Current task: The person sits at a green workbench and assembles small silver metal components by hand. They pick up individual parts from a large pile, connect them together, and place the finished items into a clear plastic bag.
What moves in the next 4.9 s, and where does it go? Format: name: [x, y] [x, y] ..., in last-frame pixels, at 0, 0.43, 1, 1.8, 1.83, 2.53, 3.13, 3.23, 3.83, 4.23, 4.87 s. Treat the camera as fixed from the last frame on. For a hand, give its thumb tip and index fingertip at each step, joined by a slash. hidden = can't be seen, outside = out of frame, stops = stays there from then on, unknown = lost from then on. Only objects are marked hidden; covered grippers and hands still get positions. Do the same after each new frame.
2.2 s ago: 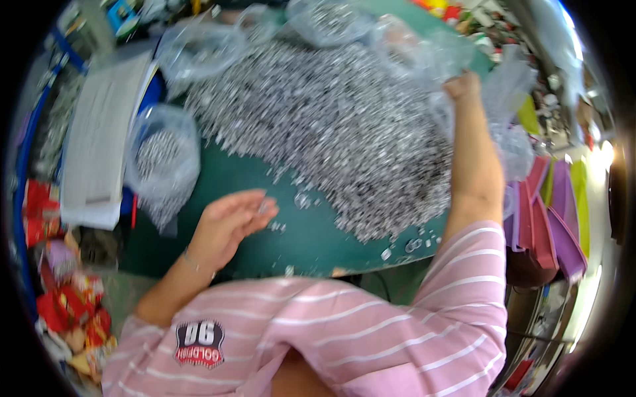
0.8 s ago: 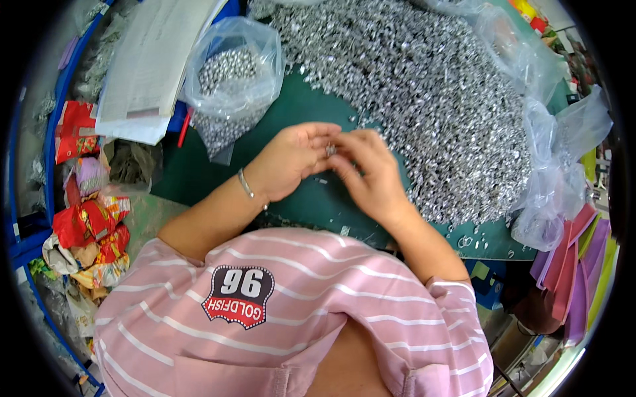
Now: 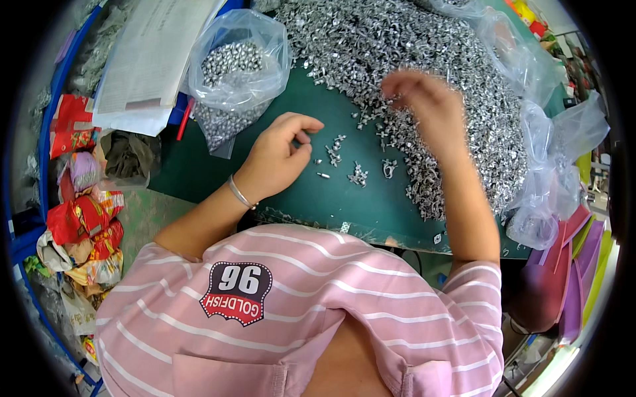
left hand: [307, 147]/[319, 131] [323, 152]/[325, 142] [316, 153]/[315, 151] [347, 119]/[347, 114] [350, 115]/[349, 110] [354, 132]/[351, 125] [357, 106]/[358, 101] [355, 109]/[356, 103] [369, 125]/[367, 125] [384, 136]/[378, 131] [382, 121]/[381, 118]
right hand: [409, 84]/[396, 72] [344, 153]/[342, 146] [373, 143]/[370, 133] [363, 119]/[371, 113] [361, 120]/[371, 114] [408, 123]/[403, 120] [399, 130]/[398, 128] [392, 135]/[394, 130] [394, 154]/[398, 150] [415, 141]/[409, 143] [395, 147]/[396, 143]

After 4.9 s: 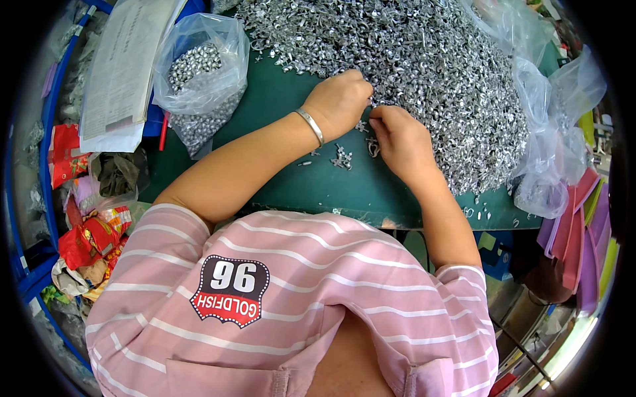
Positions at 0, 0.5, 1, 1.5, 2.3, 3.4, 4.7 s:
small bunch of silver metal pieces: hidden hidden hidden hidden [386, 151] [328, 110] hidden
left hand: [365, 99]/[364, 96] [359, 100]/[358, 97] [372, 102]/[365, 96] [368, 111]/[365, 111] [334, 159]/[338, 155] [324, 83]/[342, 87] [322, 148]/[323, 139]
right hand: [382, 125]/[382, 121] [376, 114]/[381, 111] [393, 124]/[388, 129] [394, 151]/[392, 151] [400, 125]/[373, 132] [347, 88]/[328, 72] [372, 161]/[374, 142]

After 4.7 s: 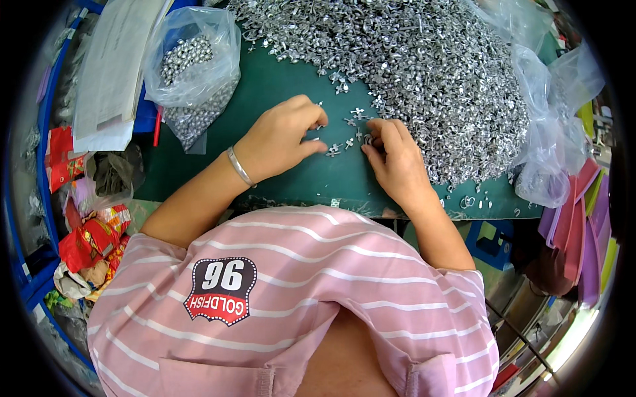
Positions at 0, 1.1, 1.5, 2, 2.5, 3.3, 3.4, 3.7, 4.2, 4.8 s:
bunch of silver cross charms: [350, 131] [350, 131] [350, 131] [350, 131] [350, 131] [341, 138] [344, 138] [361, 138] [391, 139] [396, 156]
small silver metal piece: hidden [453, 91] [499, 76] hidden hidden hidden hidden hidden hidden hidden
left hand: [319, 138]/[320, 128] [318, 116]/[324, 106] [316, 117]/[324, 104] [311, 118]/[318, 111] [306, 117]/[320, 107] [324, 155]/[334, 127] [330, 154]/[337, 133] [317, 104]/[320, 100] [332, 98]/[332, 92] [343, 169]/[345, 159]
right hand: [371, 150]/[372, 130] [464, 94]/[464, 87] [500, 81]/[499, 70] [555, 76]/[556, 74] [411, 128]/[403, 112] [362, 148]/[364, 117] [346, 158]/[354, 123] [337, 150]/[341, 139] [393, 125]/[383, 127] [389, 125]/[380, 138]

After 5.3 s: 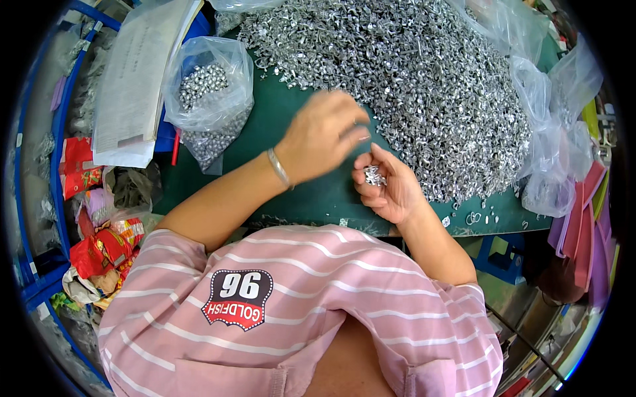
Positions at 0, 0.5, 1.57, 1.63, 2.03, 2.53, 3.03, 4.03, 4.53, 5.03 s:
bunch of silver cross charms: [375, 176] [394, 166] [417, 148] [416, 149] [408, 151] [398, 155] [387, 158] [370, 170] [404, 150] hidden
left hand: [353, 135]/[361, 116] [339, 128]/[347, 105] [322, 137]/[323, 127] [321, 139]/[322, 129] [304, 135]/[315, 125] [305, 125]/[306, 117] [322, 118]/[325, 103] [351, 154]/[348, 141] [333, 146]/[345, 134] [303, 119]/[308, 114]
right hand: [377, 145]/[361, 162] [397, 138]/[380, 150] [407, 128]/[399, 128] [398, 132]/[389, 133] [379, 144]/[375, 133] [358, 154]/[362, 149] [373, 129]/[363, 140] [360, 137]/[350, 151] [423, 119]/[389, 124] [582, 202]/[570, 197]

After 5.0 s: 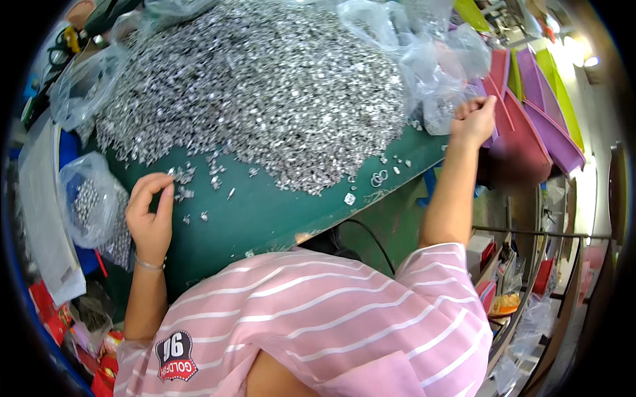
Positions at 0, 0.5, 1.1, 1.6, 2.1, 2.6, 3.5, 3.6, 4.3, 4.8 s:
handful of silver metal parts: hidden hidden hidden hidden hidden hidden [168, 192] [161, 196] [159, 212] [159, 192]
left hand: [168, 187]/[168, 181] [198, 197]/[199, 189] [194, 169]/[194, 163] [184, 172]/[182, 162] [207, 179]/[206, 175] [172, 178]/[173, 174] [172, 178]/[173, 175] [165, 180]/[166, 177] [154, 200]/[159, 198] [174, 185]/[172, 184]
right hand: [495, 98]/[478, 101] [275, 164]/[256, 159] [228, 158]/[218, 153] [239, 153]/[235, 149] [237, 143]/[230, 140] [229, 164]/[220, 159] [233, 178]/[229, 177] [230, 177]/[228, 177] [193, 179]/[196, 177] [188, 175]/[182, 168]

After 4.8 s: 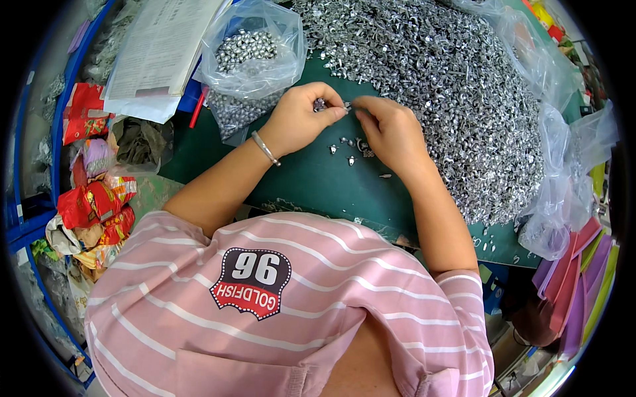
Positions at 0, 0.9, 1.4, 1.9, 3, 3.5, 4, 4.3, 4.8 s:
handful of silver metal parts: [319, 104] [322, 140] [324, 135] [335, 149] hidden [330, 89] [330, 95] [330, 99] [331, 105]
left hand: [339, 112]/[337, 108] [337, 150]/[338, 140] [332, 117]/[338, 125] [345, 119]/[352, 135] [370, 113]/[367, 108] [355, 88]/[354, 91] [356, 117]/[353, 111] [354, 116]/[353, 109] [339, 86]/[349, 94]
right hand: [360, 115]/[357, 105] [376, 149]/[376, 144] [356, 166]/[359, 158] [372, 129]/[376, 104] [391, 115]/[388, 107] [397, 116]/[392, 110] [379, 126]/[384, 119] [384, 123]/[385, 119] [377, 125]/[379, 118]

